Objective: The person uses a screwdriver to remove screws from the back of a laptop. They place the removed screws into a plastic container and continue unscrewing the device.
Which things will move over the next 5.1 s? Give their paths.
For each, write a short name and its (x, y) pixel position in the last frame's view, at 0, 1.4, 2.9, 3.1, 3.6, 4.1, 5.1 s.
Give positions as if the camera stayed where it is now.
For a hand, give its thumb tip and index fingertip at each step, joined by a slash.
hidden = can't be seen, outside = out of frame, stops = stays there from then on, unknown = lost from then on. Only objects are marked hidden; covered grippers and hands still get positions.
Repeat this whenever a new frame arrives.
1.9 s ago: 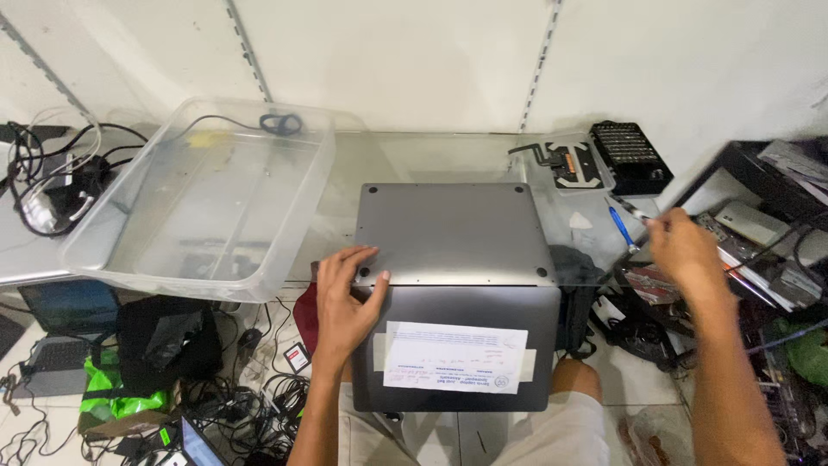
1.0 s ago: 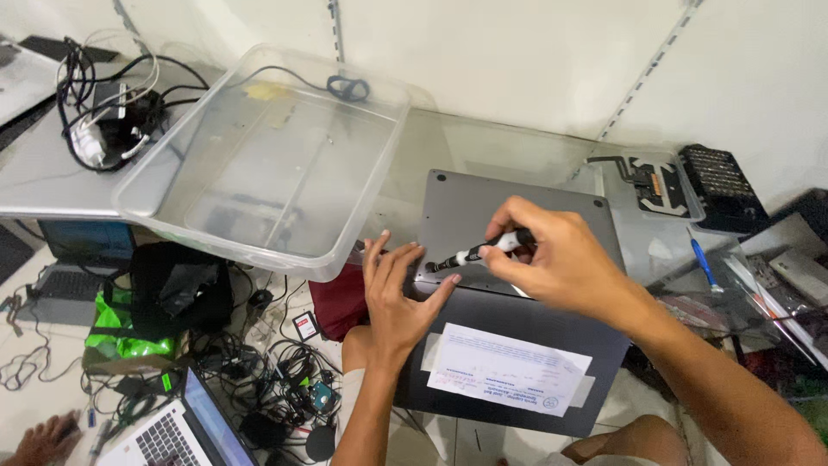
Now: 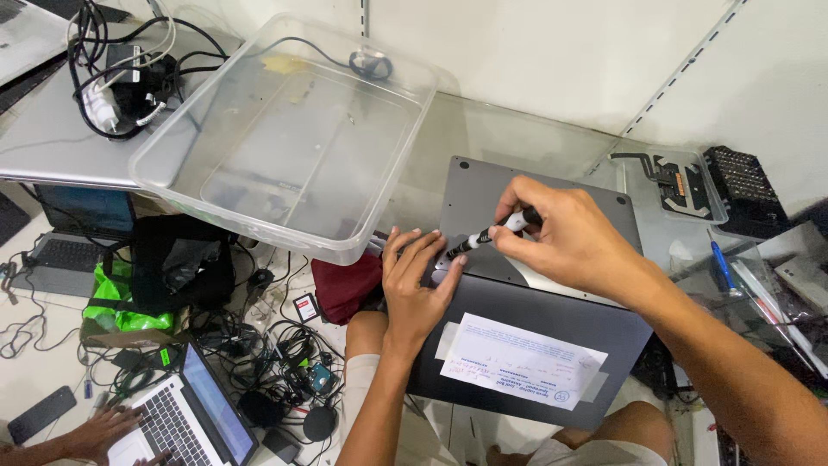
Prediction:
black and white screwdriver: (488, 236) (524, 233) (601, 262) (606, 256) (626, 244) (793, 187) (777, 201)
left hand: (465, 255)/(447, 240) (444, 267)/(442, 263) (589, 264)/(594, 273) (583, 262)/(590, 267) (621, 272)/(616, 277) (465, 203)/(467, 208) (470, 205)/(468, 211)
right hand: (502, 237)/(504, 222) (536, 235)/(541, 217) (587, 275)/(597, 258) (592, 270)/(602, 257) (612, 267)/(618, 258) (789, 197)/(790, 198) (763, 210)/(772, 205)

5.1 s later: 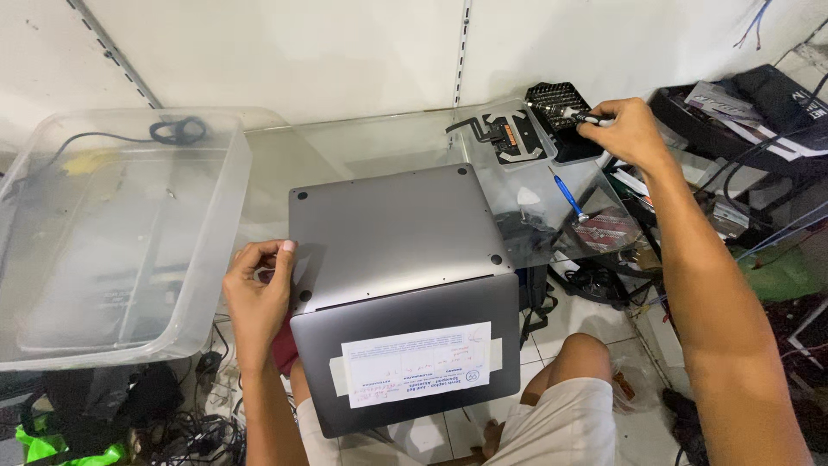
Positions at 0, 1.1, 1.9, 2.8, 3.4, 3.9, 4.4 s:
black and white screwdriver: (589, 119) (309, 263) (292, 271) (228, 293) (234, 292) (228, 289) (237, 293)
left hand: (290, 243)/(291, 249) (315, 302)/(255, 280) (300, 297)/(245, 278) (273, 330)/(267, 307) (272, 328)/(267, 307) (266, 333)/(271, 306) (256, 335)/(266, 307)
right hand: (581, 131)/(588, 124) (318, 253)/(313, 233) (298, 264)/(298, 245) (226, 295)/(232, 278) (236, 287)/(238, 278) (225, 287)/(233, 275) (241, 299)/(244, 283)

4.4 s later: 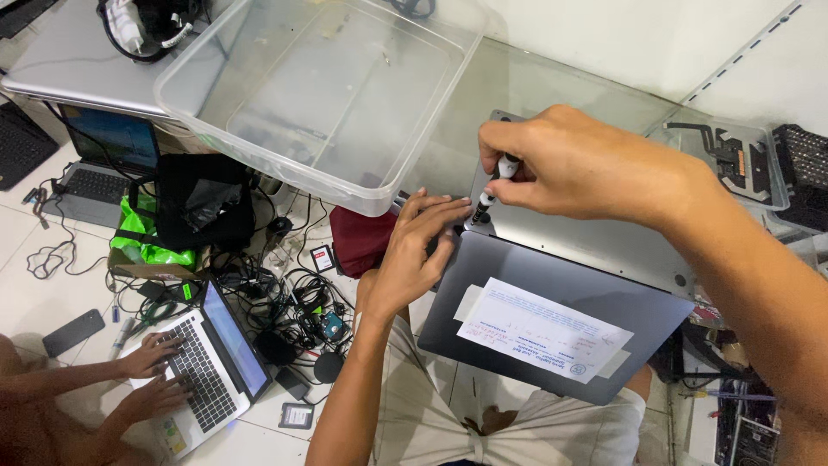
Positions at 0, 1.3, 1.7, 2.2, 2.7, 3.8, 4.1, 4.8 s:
black and white screwdriver: (493, 185) (623, 236) (624, 235) (604, 224) (595, 222) (742, 299) (780, 284) (781, 255)
left hand: (449, 231)/(472, 210) (568, 247)/(510, 199) (567, 245)/(508, 198) (568, 253)/(525, 213) (559, 256)/(520, 217) (739, 271)/(734, 260) (733, 195)/(727, 193) (725, 222)/(723, 225)
right hand: (495, 193)/(503, 179) (637, 244)/(647, 234) (637, 243)/(647, 232) (612, 235)/(622, 217) (601, 233)/(607, 217) (744, 302)/(726, 293) (765, 278)/(775, 280) (761, 254)/(756, 255)

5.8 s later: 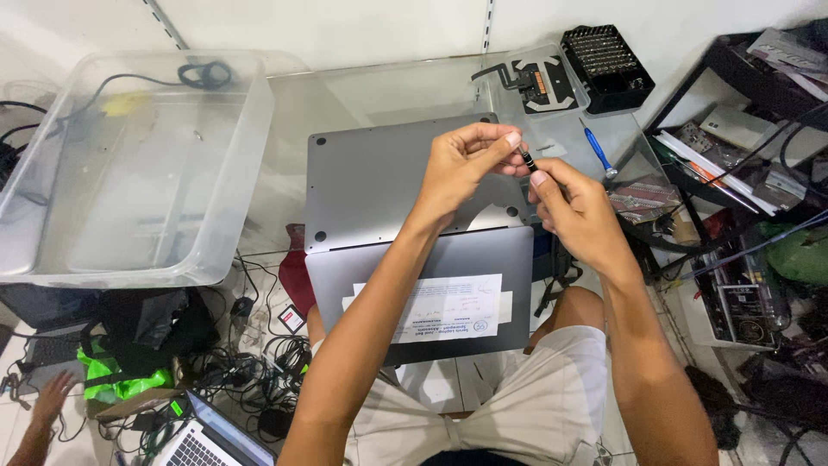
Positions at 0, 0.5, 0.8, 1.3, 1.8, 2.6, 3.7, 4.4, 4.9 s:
black and white screwdriver: (538, 177) (522, 184) (494, 210) (514, 239) (521, 223) (488, 202) (467, 188) (458, 195) (455, 204)
left hand: (520, 139)/(519, 132) (488, 147)/(490, 133) (463, 192)/(463, 175) (453, 220)/(458, 206) (469, 251)/(473, 230) (465, 252)/(477, 231) (449, 221)/(457, 214) (436, 222)/(453, 214) (434, 225)/(452, 214)
right hand: (541, 174)/(519, 178) (507, 177)/(500, 166) (488, 210)/(476, 217) (543, 277)/(540, 236) (543, 224)/(550, 209) (495, 200)/(505, 187) (468, 199)/(472, 173) (467, 203)/(463, 181) (467, 207)/(464, 205)

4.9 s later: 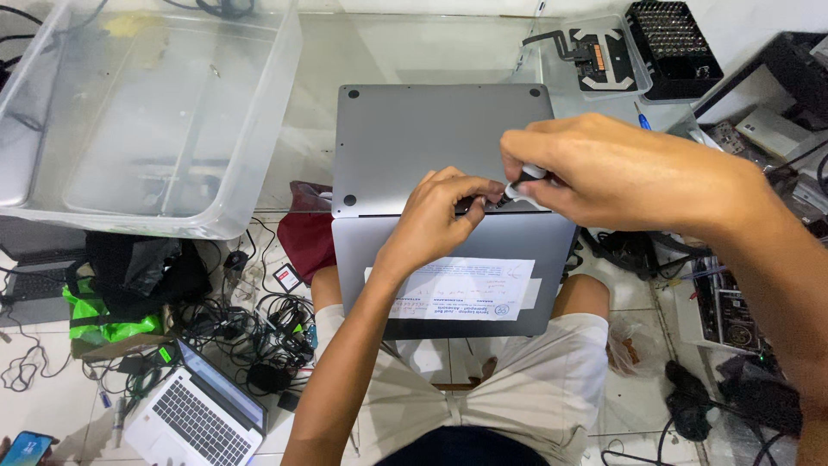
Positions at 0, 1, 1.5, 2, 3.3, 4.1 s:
black and white screwdriver: (521, 184) (527, 168) (526, 171) (534, 171) (585, 160) (673, 155)
left hand: (480, 203)/(502, 194) (514, 200)/(504, 196) (527, 209)/(494, 192) (490, 208)/(495, 203) (500, 197)/(489, 203) (523, 157)/(519, 172)
right hand: (537, 189)/(531, 186) (503, 202)/(524, 158) (509, 166)/(530, 148) (512, 186)/(531, 141) (598, 147)/(602, 138) (716, 138)/(726, 141)

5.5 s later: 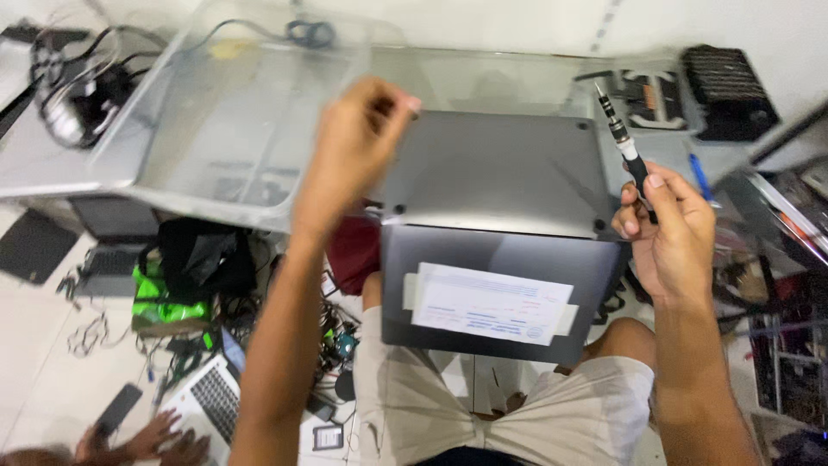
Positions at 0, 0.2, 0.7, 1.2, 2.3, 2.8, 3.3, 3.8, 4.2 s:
black and white screwdriver: (626, 149) (527, 131) (293, 127) (303, 126) (516, 135) (624, 216) (708, 242) (698, 240) (696, 224)
tiny laptop screw: (417, 106) (282, 96) (266, 137) (277, 161) hidden hidden hidden hidden hidden
left hand: (413, 103)/(408, 109) (283, 98)/(275, 108) (257, 139)/(256, 145) (264, 146)/(264, 131) (413, 181)/(397, 146) (536, 251)/(509, 202) (643, 247)/(606, 192) (637, 235)/(617, 195) (643, 235)/(618, 199)
right hand: (649, 181)/(639, 169) (552, 155)/(544, 146) (321, 126)/(316, 137) (325, 126)/(324, 139) (543, 154)/(546, 141) (652, 212)/(651, 205) (745, 234)/(743, 237) (732, 235)/(737, 237) (717, 222)/(720, 217)

